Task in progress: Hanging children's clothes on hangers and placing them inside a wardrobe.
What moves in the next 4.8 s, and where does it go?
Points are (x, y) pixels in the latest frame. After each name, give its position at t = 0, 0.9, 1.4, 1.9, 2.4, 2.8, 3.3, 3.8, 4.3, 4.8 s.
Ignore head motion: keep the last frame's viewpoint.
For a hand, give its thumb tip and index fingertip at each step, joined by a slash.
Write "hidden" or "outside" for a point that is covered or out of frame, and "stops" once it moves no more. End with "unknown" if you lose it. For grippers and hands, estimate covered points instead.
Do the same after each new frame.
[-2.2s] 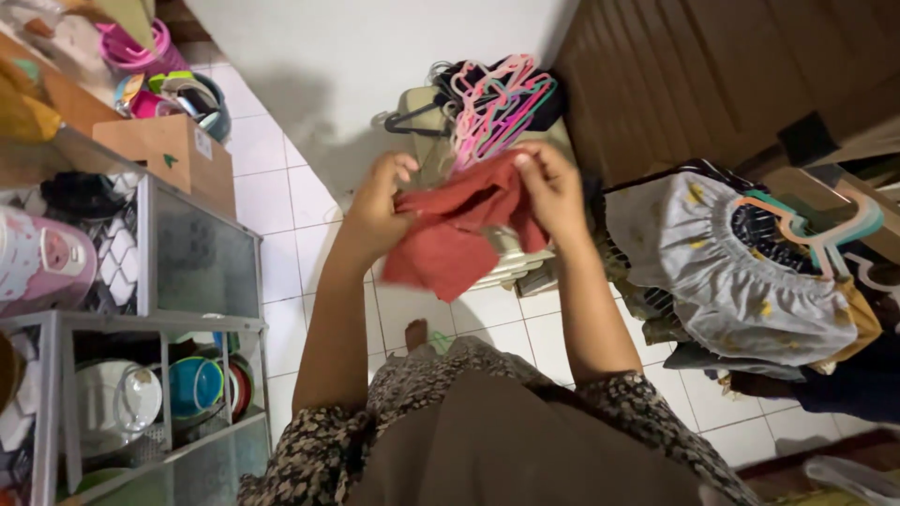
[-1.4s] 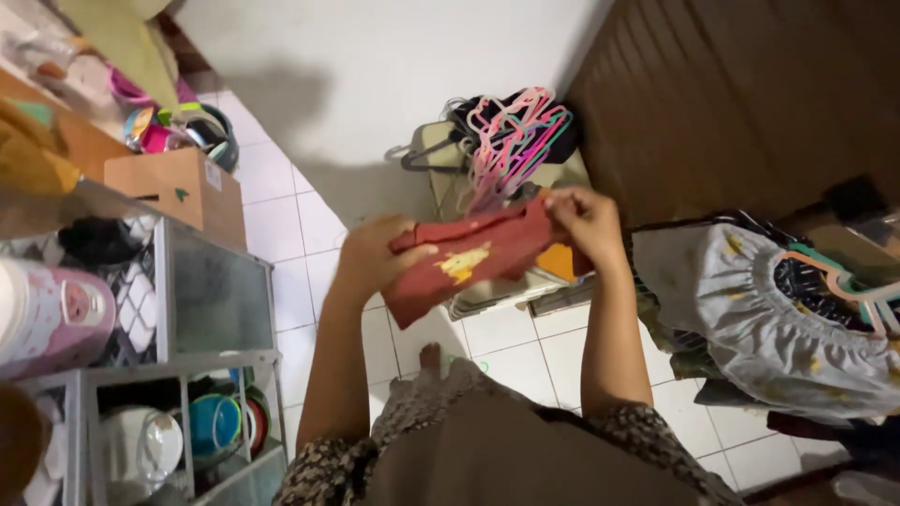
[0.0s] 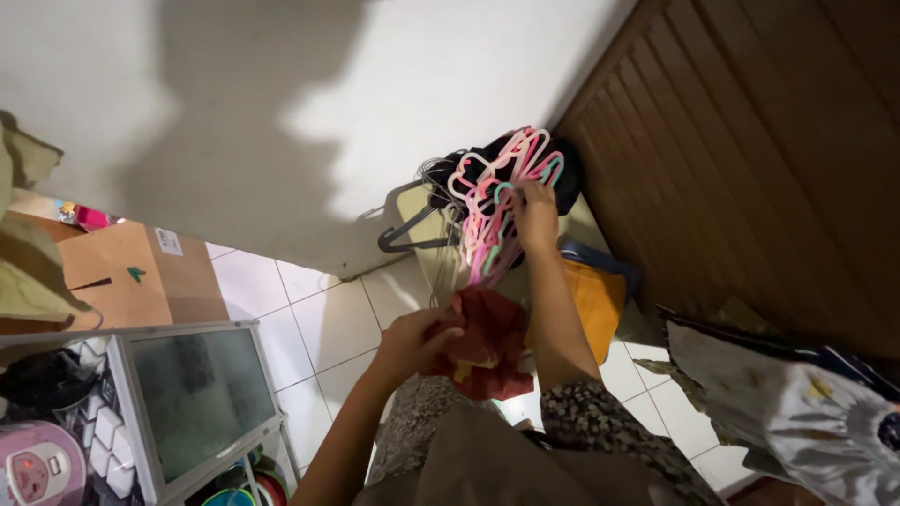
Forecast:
rust-red child's shirt: (485, 342) (514, 340) (589, 471) (600, 494) (610, 433) (655, 420) (667, 409) (692, 452) (756, 487) outside
green plastic hanger: (523, 204) (746, 338) (592, 327) (587, 329) (642, 329) (706, 371) (754, 374) (744, 415) (757, 432) (832, 463)
left hand: (458, 334)/(455, 317) (493, 307)/(503, 286) (573, 408)/(575, 382) (582, 447)/(581, 417) (596, 432)/(578, 420) (611, 428)/(599, 413) (614, 398)/(603, 377) (665, 411)/(674, 393) (700, 404)/(697, 386) (797, 438)/(794, 418)
right hand: (514, 193)/(516, 186) (705, 287)/(688, 273) (618, 329)/(617, 326) (610, 334)/(610, 327) (706, 338)/(711, 328) (766, 344)/(778, 338) (784, 355)/(801, 355) (780, 414)/(809, 415) (819, 474)/(845, 460) outside

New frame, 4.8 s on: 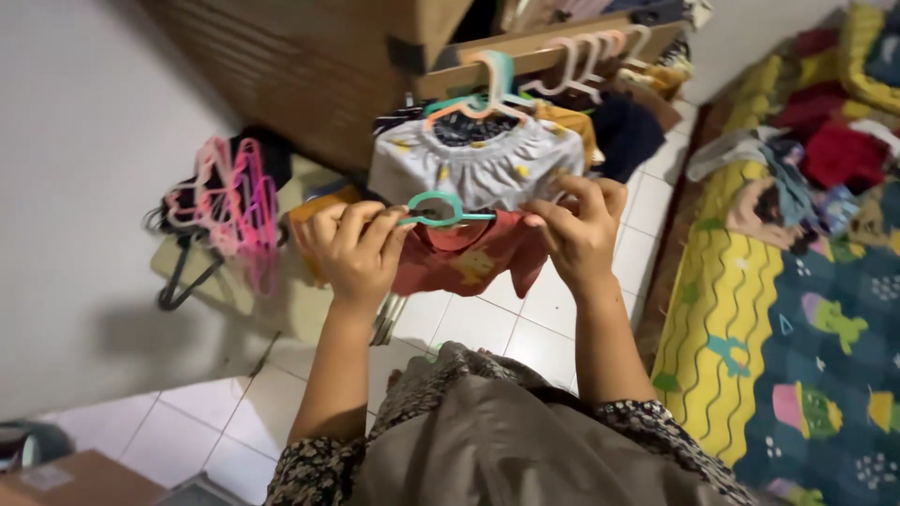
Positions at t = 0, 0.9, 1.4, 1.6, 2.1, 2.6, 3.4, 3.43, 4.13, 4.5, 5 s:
rust-red child's shirt: (467, 257) (605, 253) (645, 248) (675, 241) (660, 216) (667, 227) (656, 140) (659, 138) (661, 146) (650, 134) (650, 134)
green plastic hanger: (442, 218) (648, 211) (710, 203) (732, 198) (708, 176) (679, 186) (558, 101) (559, 99) (567, 93) (571, 86) (571, 86)
grey yellow-flowered garment on hanger: (475, 166) (475, 166) (475, 166) (460, 171) (469, 177) (476, 181) (458, 183) (459, 182) (458, 181) (474, 175) (476, 183)
mustard-yellow garment on hanger: (570, 129) (570, 129) (570, 129) (593, 152) (585, 168) (588, 197) hidden hidden hidden hidden (551, 149)
black striped garment on green hanger: (468, 128) (468, 128) (468, 128) (459, 137) (455, 138) (453, 136) (451, 149) (451, 148) (451, 149) (449, 132) (489, 150)
left hand: (412, 222)/(399, 212) (581, 214)/(551, 211) (600, 165)/(598, 130) (600, 159)/(585, 119) (589, 174)/(575, 140) (604, 188)/(561, 169) (581, 167)/(564, 152) (579, 166)/(563, 150) (568, 168)/(565, 147) (508, 149)/(492, 122) (487, 135)/(486, 120)
right hand: (517, 220)/(526, 204) (650, 231)/(657, 211) (715, 223)/(720, 212) (741, 226)/(746, 205) (722, 200)/(718, 181) (711, 205)/(701, 183) (576, 116)/(572, 102) (574, 118)/(569, 103) (578, 119)/(569, 107) (547, 143)/(550, 123) (546, 159)/(545, 132)

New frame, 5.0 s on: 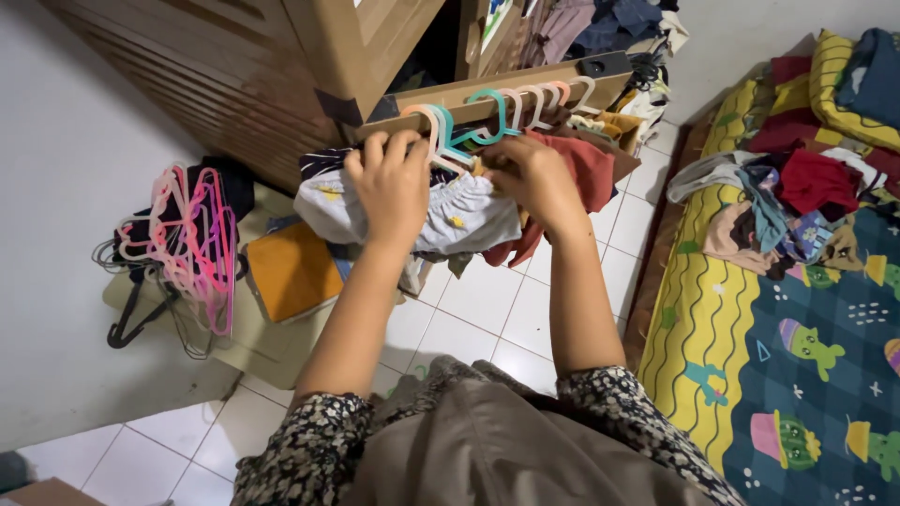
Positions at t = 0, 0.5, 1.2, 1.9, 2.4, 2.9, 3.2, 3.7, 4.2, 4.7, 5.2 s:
orange printed child's T-shirt: (294, 270) (294, 270) (294, 270) (294, 270) (294, 270) (294, 270) (294, 270) (294, 270) (294, 270) (298, 267) (234, 263)
grey yellow-flowered garment on hanger: (411, 211) (419, 211) (442, 200) (448, 200) (452, 197) (447, 199) (454, 212) stops
mustard-yellow garment on hanger: (495, 171) (490, 167) (514, 152) (534, 159) (549, 164) stops
black striped garment on green hanger: (436, 171) (439, 171) (458, 157) (453, 153) (452, 151) (445, 156) (431, 173) stops
left hand: (429, 159)/(426, 144) (426, 157)/(424, 144) (446, 147)/(443, 132) (444, 141)/(436, 139) (438, 144)/(434, 137) (425, 161)/(428, 144) (438, 196)/(435, 161) (351, 275)/(321, 241) (292, 316)/(260, 296) (293, 307)/(287, 307) (293, 309)/(284, 309)
right hand: (491, 181)/(489, 155) (499, 159)/(497, 150) (514, 148)/(514, 137) (468, 149)/(466, 131) (467, 139)/(471, 133) (467, 154)/(467, 144) (465, 175)/(468, 136) (376, 247)/(367, 207) (310, 277)/(300, 250) (315, 287)/(317, 243) (259, 268)/(265, 262)

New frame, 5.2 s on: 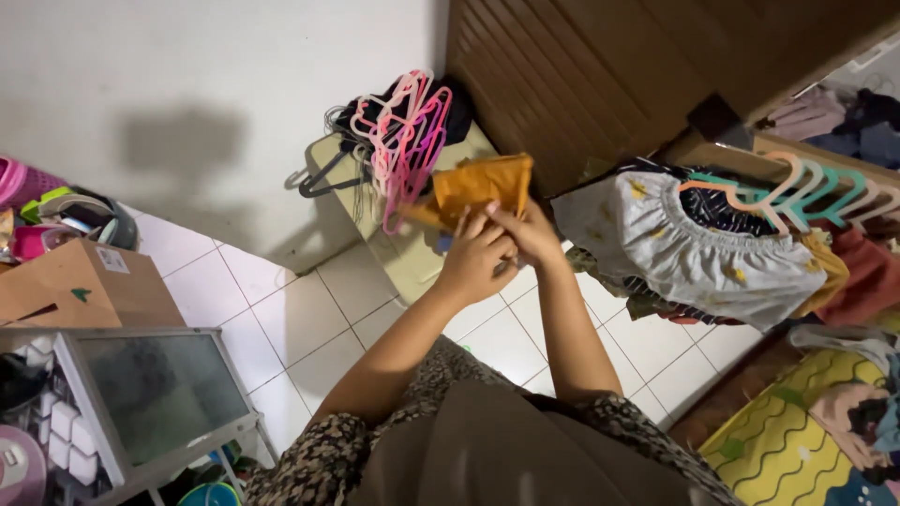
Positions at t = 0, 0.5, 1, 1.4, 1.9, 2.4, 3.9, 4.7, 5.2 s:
orange printed child's T-shirt: (481, 190) (471, 252) (466, 260) (415, 269) (399, 256) (401, 254) (380, 260) (437, 285) (457, 284)
coral-pink plastic hanger: (418, 141) (418, 141) (418, 141) (418, 141) (418, 141) (418, 141) (472, 139) (555, 195) (484, 210)
left hand: (513, 258)/(503, 252) (419, 220)/(421, 213) (441, 284)/(440, 270) (360, 258)/(353, 240) (336, 258)/(317, 224) (368, 237)/(360, 231) (344, 209)/(347, 213) (406, 227)/(413, 227) (414, 241)/(419, 220)
right hand: (493, 205)/(490, 202) (495, 219)/(482, 210) (502, 213)/(473, 199) (455, 245)/(447, 224) (491, 195)/(479, 193) (451, 190)/(448, 188) (472, 111)/(464, 121) (540, 205)/(523, 207) (518, 210)/(511, 219)

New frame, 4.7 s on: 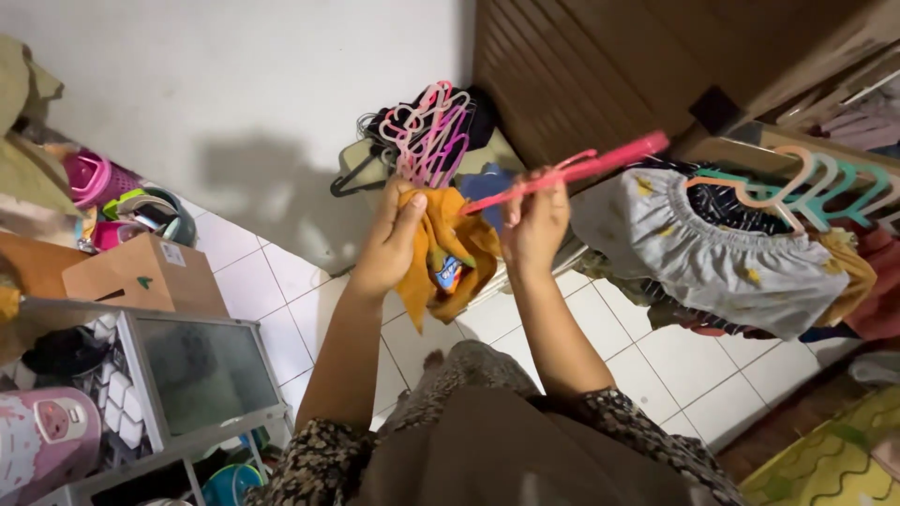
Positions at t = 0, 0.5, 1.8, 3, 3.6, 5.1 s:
orange printed child's T-shirt: (447, 256) (464, 252) (594, 301) (673, 252) (687, 265) (687, 265)
coral-pink plastic hanger: (570, 171) (503, 193) (645, 245) (783, 189) (779, 209) (779, 209)
blue child's shirt: (485, 191) (485, 191) (485, 191) (485, 191) (485, 191) (504, 219)
left hand: (416, 195)/(424, 196) (423, 206)/(428, 188) (578, 229)/(573, 216) (596, 253)/(605, 207) (614, 262)/(630, 203) (494, 222)/(486, 210)
right hand: (551, 177)/(534, 179) (532, 187)/(525, 197) (641, 255)/(654, 255) (758, 202)/(807, 184) (705, 241)/(775, 216) (510, 238)/(517, 212)

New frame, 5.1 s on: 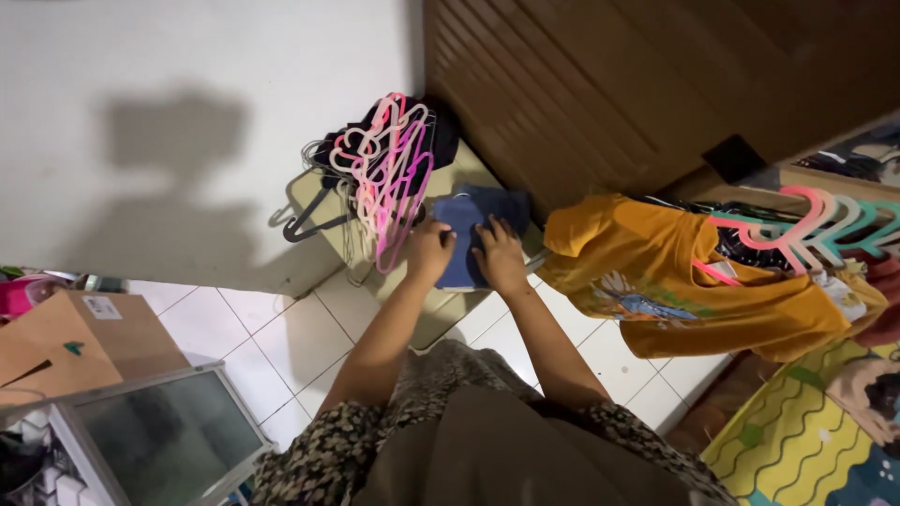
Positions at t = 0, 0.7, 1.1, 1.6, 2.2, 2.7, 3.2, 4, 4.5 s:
blue child's shirt: (465, 236) (472, 236) (459, 231) (404, 264) (327, 322) (320, 309) (322, 311) (339, 280) (340, 291)
left hand: (456, 235)/(446, 224) (463, 234)/(467, 212) (418, 200)/(392, 170) (367, 233)/(362, 211) (334, 264)/(294, 260) (233, 311)/(234, 283) (325, 289)/(321, 285) (365, 287)/(365, 277) (363, 284)/(363, 277)
right hand: (474, 252)/(477, 224) (469, 213)/(467, 217) (515, 204)/(498, 193) (474, 186)/(469, 190) (432, 188)/(425, 181) (437, 168)/(418, 168) (431, 202)/(415, 208) (357, 183)/(356, 163) (368, 174)/(364, 158)

